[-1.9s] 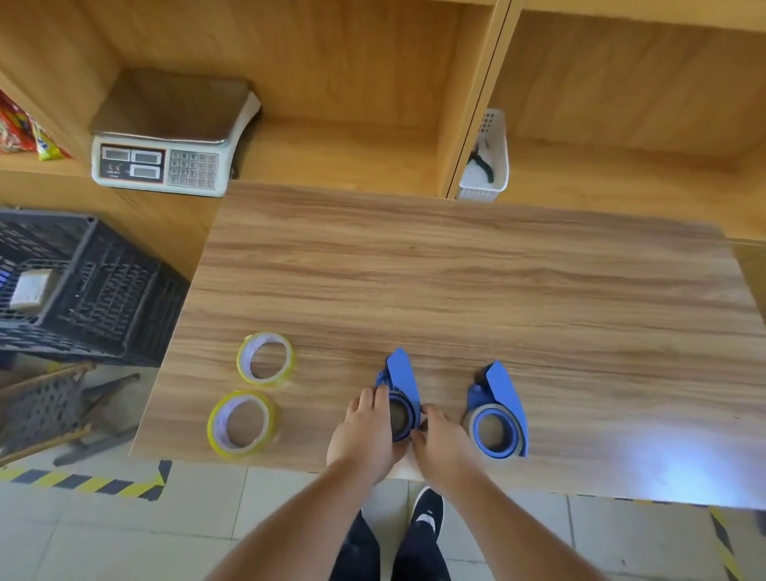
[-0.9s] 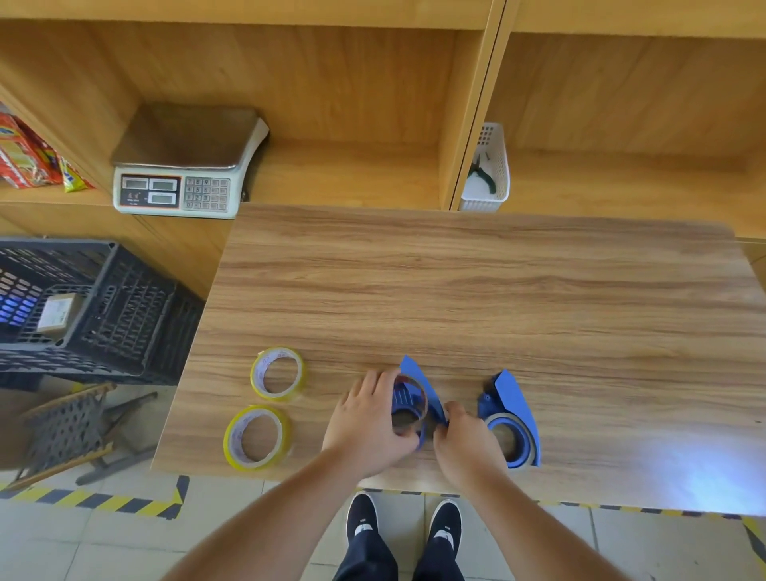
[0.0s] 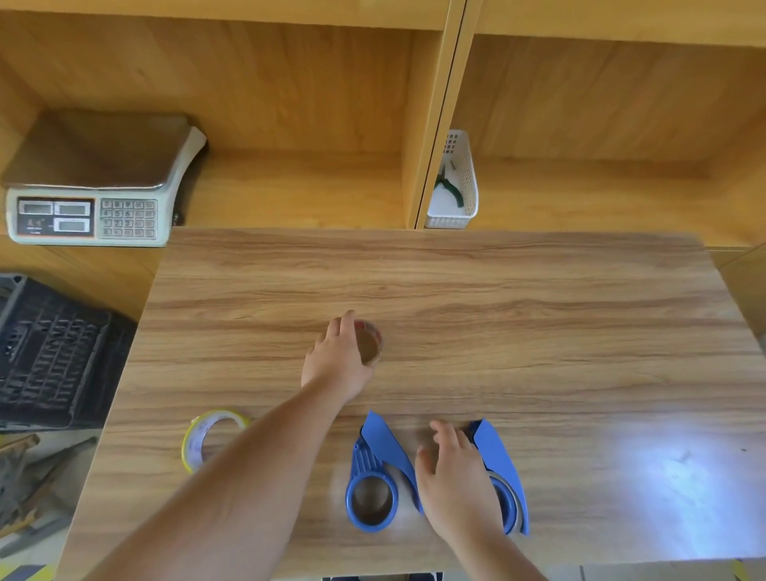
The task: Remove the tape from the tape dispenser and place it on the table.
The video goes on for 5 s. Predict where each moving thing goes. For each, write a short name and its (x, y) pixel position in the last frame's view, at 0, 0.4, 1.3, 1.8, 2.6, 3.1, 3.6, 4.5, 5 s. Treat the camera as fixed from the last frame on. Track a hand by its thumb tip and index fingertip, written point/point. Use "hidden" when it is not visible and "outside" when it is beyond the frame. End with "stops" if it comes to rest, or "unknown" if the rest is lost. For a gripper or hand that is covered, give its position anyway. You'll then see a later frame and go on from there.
clear tape roll with white core: (500, 502) (500, 502) (486, 502) (488, 504) (513, 484) (469, 346) stops
left hand: (375, 364)/(351, 311) (372, 371)/(353, 317) (522, 553)/(473, 469) (505, 541)/(473, 466) (535, 527)/(502, 440) (482, 372)/(458, 316) (476, 366)/(453, 313) (350, 421)/(320, 374) (247, 458)/(169, 441)
right hand: (427, 438)/(433, 411) (430, 437)/(436, 410) (525, 514)/(519, 488) (547, 503)/(531, 480) (567, 473)/(561, 492) (548, 425)/(540, 444) (545, 413)/(537, 427) (414, 437)/(418, 406) (390, 461)/(399, 436)

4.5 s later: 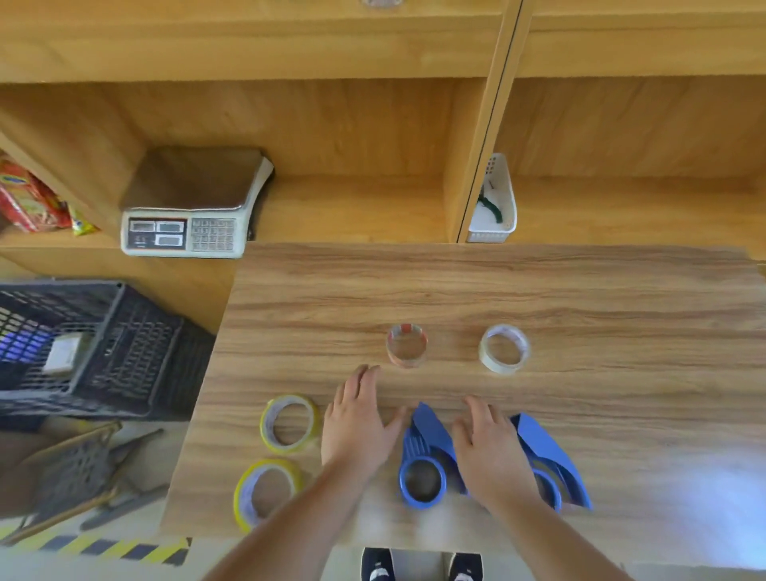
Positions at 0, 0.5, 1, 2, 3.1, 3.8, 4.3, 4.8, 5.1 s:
yellow tape roll: (290, 424) (287, 422) (290, 417) (429, 481) stops
yellow tape roll: (267, 494) (267, 494) (267, 494) (267, 494) (267, 494) (265, 495) (270, 490) (365, 439) (462, 451)
left hand: (405, 405)/(378, 364) (314, 435)/(250, 417) (316, 429)/(263, 411) (443, 516)/(408, 438) (437, 517)/(398, 440) (288, 508)/(215, 473) (295, 509)/(239, 465) (393, 470)/(336, 406) (497, 489)/(436, 403)
right hand: (462, 420)/(464, 395) (439, 442)/(446, 424) (443, 441)/(448, 422) (472, 464)/(474, 438) (466, 454)/(469, 430) (339, 475)/(348, 433) (339, 472)/(349, 433) (430, 461)/(436, 428) (524, 464)/(529, 436)

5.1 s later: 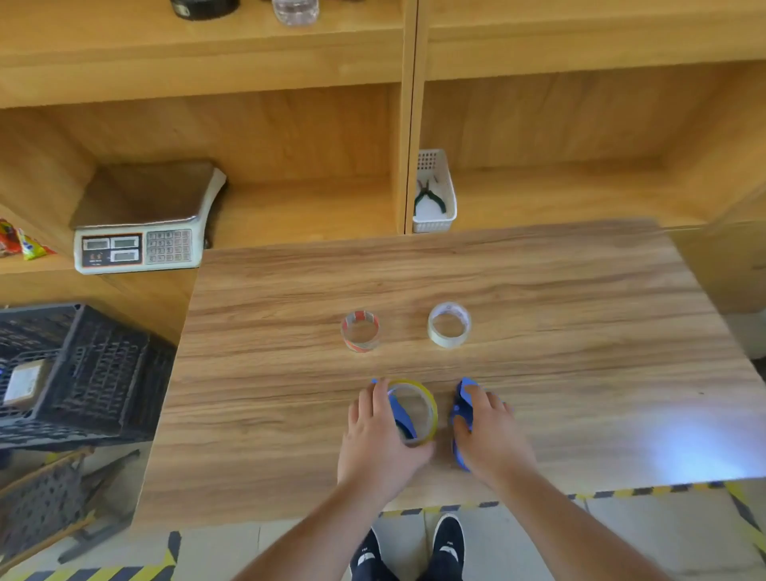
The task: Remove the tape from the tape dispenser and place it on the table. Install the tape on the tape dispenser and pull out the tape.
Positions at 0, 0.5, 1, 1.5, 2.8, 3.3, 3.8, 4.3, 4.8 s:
blue tape dispenser: (399, 414) (399, 414) (399, 414) (399, 414) (385, 420) (384, 423) (382, 420) (401, 393) (411, 374)
yellow tape roll: (382, 447) (382, 447) (382, 447) (382, 447) (381, 447) (379, 449) (375, 449) (377, 436) (385, 427)
yellow tape roll: (408, 412) (483, 441) (490, 448) (483, 447) (470, 453) stops
left hand: (436, 438)/(381, 373) (504, 470)/(460, 397) (513, 470)/(469, 404) (508, 466)/(455, 409) (365, 448)/(351, 434) (366, 452)/(359, 443) (368, 458)/(356, 440) (368, 450)/(358, 408) (342, 415)/(344, 391)
right hand: (462, 417)/(468, 394) (530, 432)/(532, 406) (532, 433)/(523, 418) (529, 432)/(522, 418) (394, 447)/(411, 411) (397, 452)/(404, 424) (400, 458)/(401, 429) (388, 450)/(383, 412) (402, 441)/(390, 378)

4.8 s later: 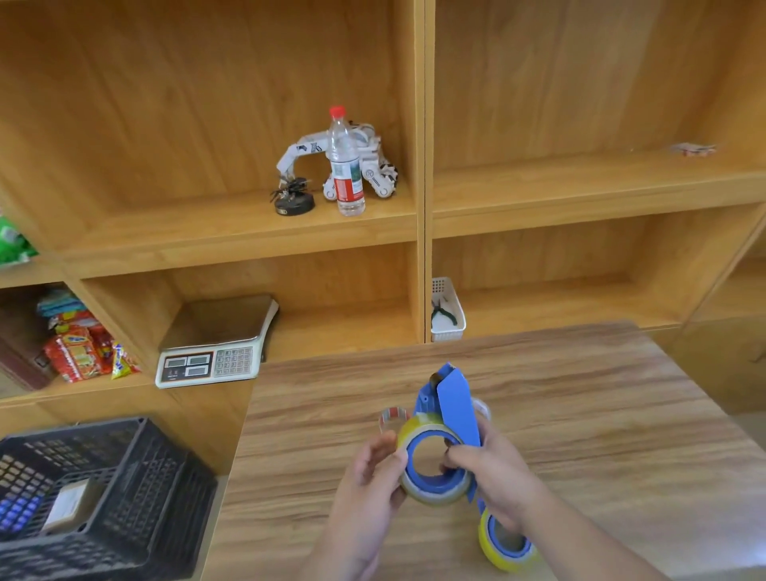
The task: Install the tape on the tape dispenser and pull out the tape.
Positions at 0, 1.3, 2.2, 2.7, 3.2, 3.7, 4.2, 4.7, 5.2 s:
blue tape dispenser: (445, 425) (481, 524) (492, 538) (489, 529) (483, 519) (479, 505) (490, 526) (494, 515) (485, 514)
yellow tape roll: (432, 459) outside outside outside outside (494, 568) outside outside (499, 580)
left hand: (402, 453)/(401, 438) (462, 551)/(471, 534) (470, 580)/(467, 571) (452, 553)/(449, 564) (451, 554)/(451, 550) (452, 543)/(456, 545) (471, 509)/(464, 519) (465, 456)/(461, 461) (431, 451)/(431, 458)
right hand: (445, 465)/(432, 426) (511, 570)/(508, 561) outside/(509, 569) (513, 580)/(503, 576) (496, 564)/(490, 558) (502, 551)/(499, 541) outside/(485, 571) (514, 570)/(495, 559) (511, 573)/(501, 561)

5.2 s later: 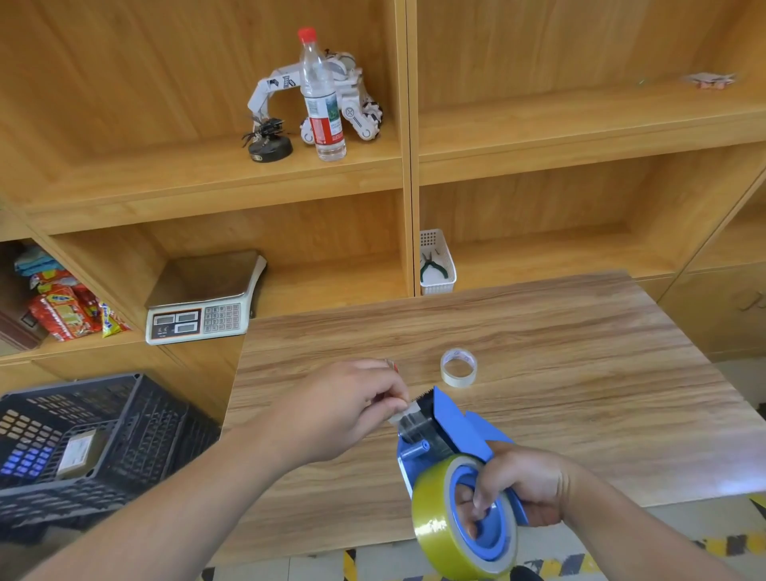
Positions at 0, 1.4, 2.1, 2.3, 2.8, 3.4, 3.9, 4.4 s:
blue tape dispenser: (455, 458) (400, 491) (368, 483) (368, 464) (374, 451) (376, 451) (379, 453) (386, 438)
yellow tape roll: (464, 517) (437, 543) (393, 539) (384, 519) (382, 498) (383, 494) (385, 497) (382, 482)
left hand: (402, 400)/(402, 407) (381, 424)/(382, 430) (370, 406)/(378, 423) (336, 408)/(347, 426) (361, 493)/(366, 490) (370, 479)/(365, 485) (372, 481)/(368, 485) (391, 468)/(386, 456)
right hand: (477, 510)/(467, 500) (446, 531)/(418, 515) (397, 526)/(371, 509) (390, 508)/(375, 488) (380, 485)/(384, 462) (385, 471)/(392, 453) (390, 478)/(398, 456) (449, 440)/(454, 412)

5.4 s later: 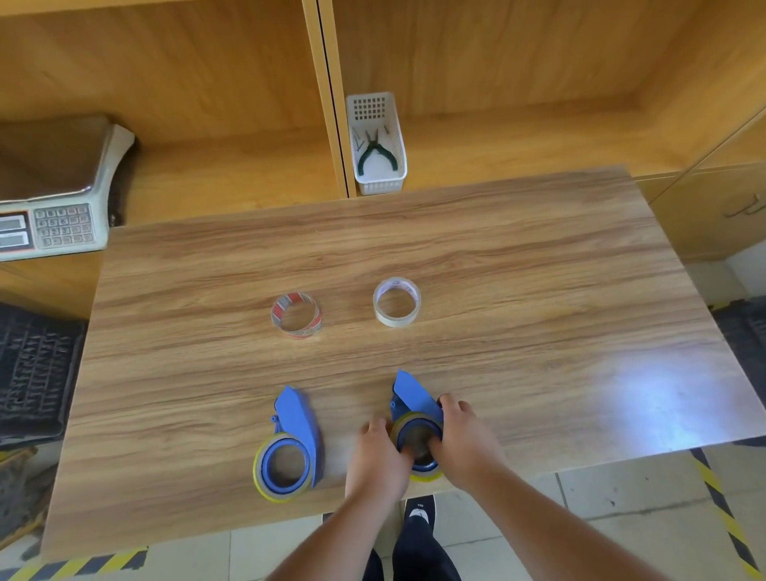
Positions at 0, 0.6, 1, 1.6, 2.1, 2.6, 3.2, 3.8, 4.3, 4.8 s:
blue tape dispenser: (416, 416) (419, 413) (406, 401) (395, 403) (378, 468) (371, 502) (351, 525) (351, 482) (359, 475) (344, 496)
yellow tape roll: (419, 446) (409, 457) (387, 462) (370, 482) outside outside outside outside outside outside
left hand: (408, 444)/(400, 431) (390, 438)/(382, 418) (360, 447)/(352, 415) (314, 463)/(304, 426) (310, 549)/(329, 541) outside (330, 537)/(329, 530) (258, 453)/(265, 458) (233, 449)/(245, 452) (241, 448)/(253, 454)
right hand: (435, 436)/(439, 408) (431, 455)/(438, 412) (395, 457)/(399, 401) (383, 480)/(376, 440) outside/(363, 559) outside outside outside/(328, 574) outside/(339, 571) outside

